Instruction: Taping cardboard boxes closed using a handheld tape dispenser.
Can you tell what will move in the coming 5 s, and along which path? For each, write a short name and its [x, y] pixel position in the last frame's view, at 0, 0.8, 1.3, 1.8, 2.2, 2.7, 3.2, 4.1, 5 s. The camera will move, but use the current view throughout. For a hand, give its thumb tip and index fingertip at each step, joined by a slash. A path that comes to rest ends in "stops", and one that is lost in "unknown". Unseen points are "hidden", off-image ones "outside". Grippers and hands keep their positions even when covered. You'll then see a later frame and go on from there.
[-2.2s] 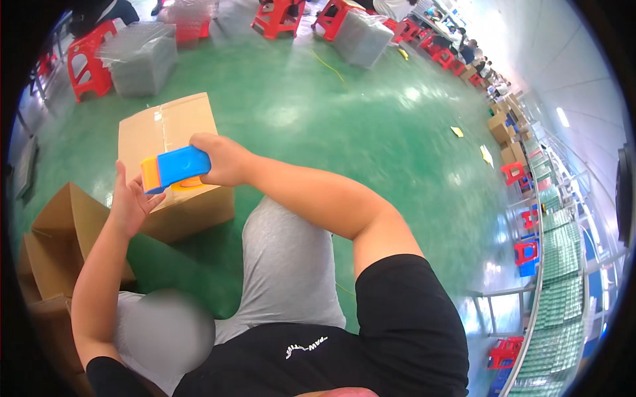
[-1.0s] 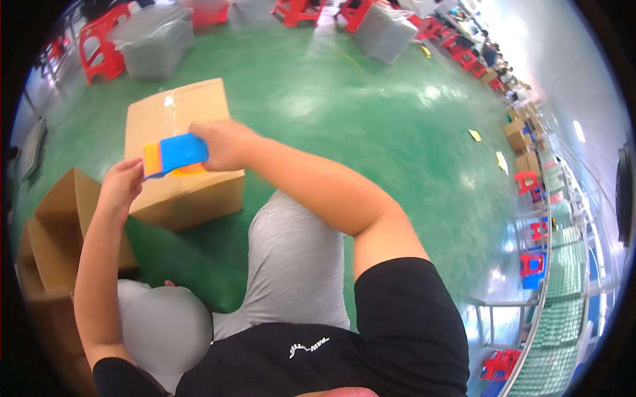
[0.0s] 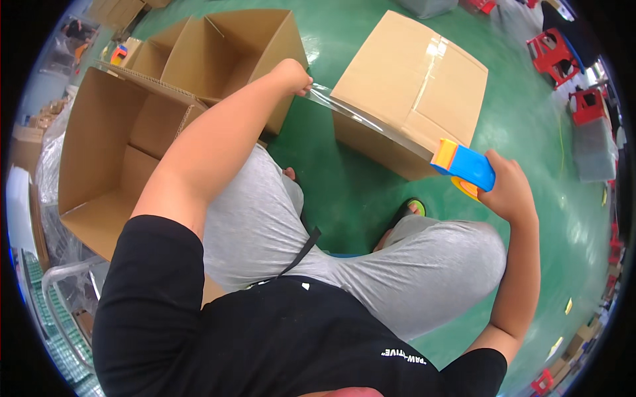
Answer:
blue and orange tape dispenser: [464, 167] [465, 171] [463, 165] [466, 173] [481, 190] [494, 198] [486, 196] [486, 198] [475, 172]
left hand: [312, 79]/[310, 84] [323, 98]/[321, 103] [330, 60]/[323, 50] [373, 147]/[402, 105] [371, 147]/[404, 110] [373, 151]/[404, 109] [401, 114]/[394, 106] [436, 123]/[427, 86] [436, 124]/[426, 87]
right hand: [485, 187]/[491, 172] [487, 190]/[492, 174] [484, 184]/[491, 169] [484, 198]/[486, 172] [498, 212]/[499, 191] [514, 222]/[514, 197] [503, 218]/[504, 196] [495, 219]/[500, 197] [466, 172]/[487, 167]

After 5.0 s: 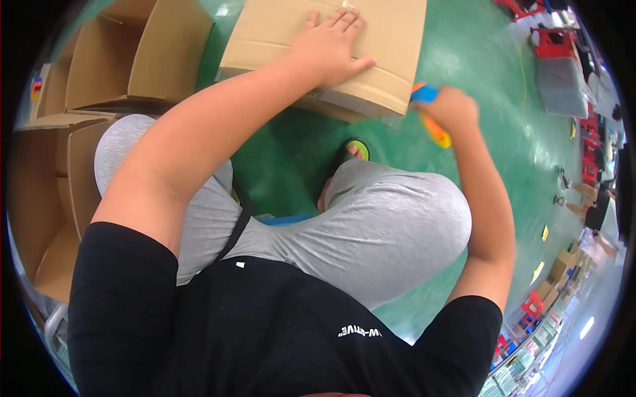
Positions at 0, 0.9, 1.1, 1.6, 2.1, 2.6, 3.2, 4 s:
blue and orange tape dispenser: [429, 107] [384, 9] stops
right hand: [418, 107]/[443, 101] [428, 108]/[396, 129] [410, 99]/[385, 113] [400, 103]/[384, 107] [401, 104]/[389, 109] [393, 105]/[387, 113] [400, 132]/[388, 122] [376, 132]/[357, 120]

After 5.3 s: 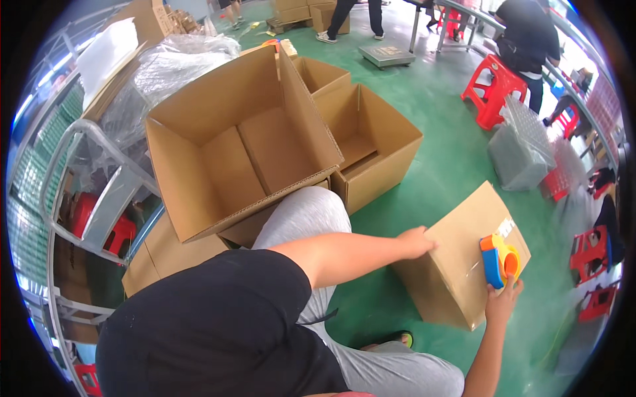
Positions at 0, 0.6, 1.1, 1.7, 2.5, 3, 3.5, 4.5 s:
blue and orange tape dispenser: [500, 261] [508, 269] [485, 281] [506, 281] [493, 281] [487, 284] stops
taped cardboard box: [462, 258] [440, 282] [440, 282] [454, 220] [463, 237] stops
left hand: [438, 245]/[427, 234] [441, 216]/[433, 190] [437, 246]/[433, 219] [440, 277]/[437, 267] [480, 241]/[467, 249] [473, 253]/[470, 253] [487, 254]/[476, 272] [470, 261]/[473, 267]
right hand: [492, 290]/[511, 274] [502, 298]/[508, 278] [487, 301]/[503, 282] [507, 293]/[512, 278] [490, 305]/[509, 278] [494, 300]/[508, 283] [491, 300]/[508, 281] [484, 300]/[503, 281]

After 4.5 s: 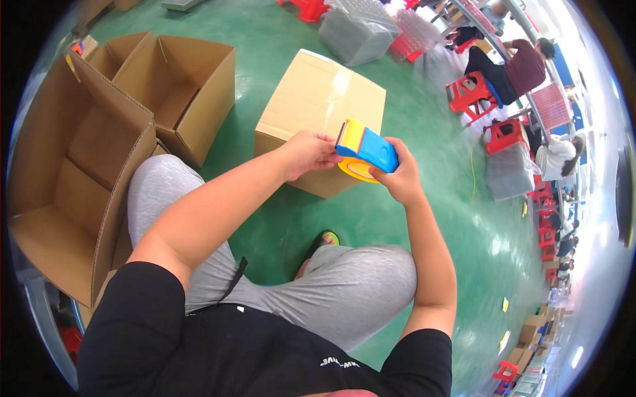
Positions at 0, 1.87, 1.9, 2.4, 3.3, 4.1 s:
blue and orange tape dispenser: [365, 151] [400, 184] [400, 184] [400, 184] [388, 184] [419, 183]
left hand: [336, 142]/[342, 145] [238, 122]/[235, 130] [238, 125]/[235, 132] [236, 119]/[230, 129] [248, 136]/[249, 144] [279, 159]/[300, 126]
right hand: [372, 170]/[382, 144] [412, 195]/[414, 177] [413, 195]/[414, 177] [413, 195]/[413, 176] [400, 194]/[401, 178] [438, 197]/[435, 174]

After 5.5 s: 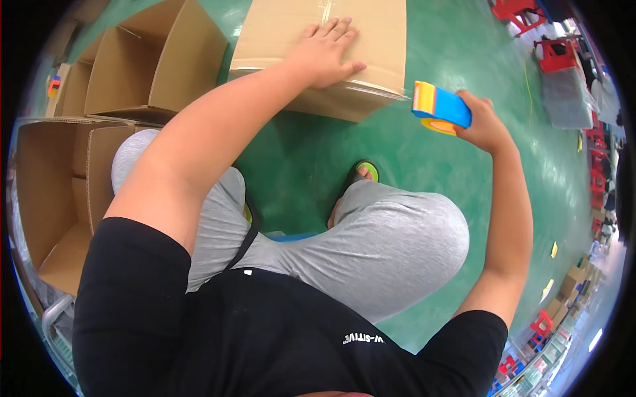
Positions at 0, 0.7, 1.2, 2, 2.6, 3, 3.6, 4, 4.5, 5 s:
blue and orange tape dispenser: [440, 108] [413, 117] outside [359, 1] [359, 1] [359, 1] [359, 1] [359, 1] [359, 1] outside
taped cardboard box: [321, 52] [321, 52] [321, 52] [321, 52] [321, 52] [321, 52] [321, 52] [321, 52] [321, 52] [312, 33]
left hand: [360, 64]/[353, 27] [370, 79]/[352, 34] [374, 75]/[349, 29] [244, 11]/[244, 21] [233, 60]/[238, 74] [233, 60]/[240, 73] [254, 63]/[252, 88] [253, 67]/[250, 95] [246, 101]/[241, 103] [273, 40]/[263, 45]
right hand: [460, 131]/[456, 106] [418, 123]/[422, 111] [421, 11]/[441, 5] [429, 77]/[421, 107] [375, 89]/[366, 98] [377, 88]/[372, 98] [390, 102]/[405, 116] [340, 108]/[328, 98] [281, 99]/[272, 81] [317, 46]/[323, 21]

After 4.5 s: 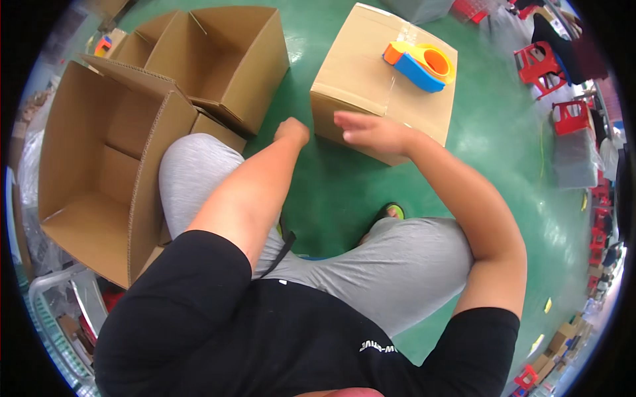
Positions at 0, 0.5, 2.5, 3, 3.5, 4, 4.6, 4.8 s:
blue and orange tape dispenser: [420, 66] [413, 62] hidden [357, 26] outside [423, 50] [411, 65] [407, 60]
taped cardboard box: [385, 85] [377, 83] outside outside [177, 3] [133, 29] stops
left hand: [300, 128]/[294, 129] [341, 81]/[327, 81] [170, 0]/outside [170, 14]/[139, 7] [126, 20]/[111, 22] unknown
right hand: [346, 135]/[337, 118] [385, 98]/[392, 77] outside [337, 25]/[347, 26] outside [419, 67]/[421, 59] [414, 76]/[411, 72] [414, 75]/[411, 71]

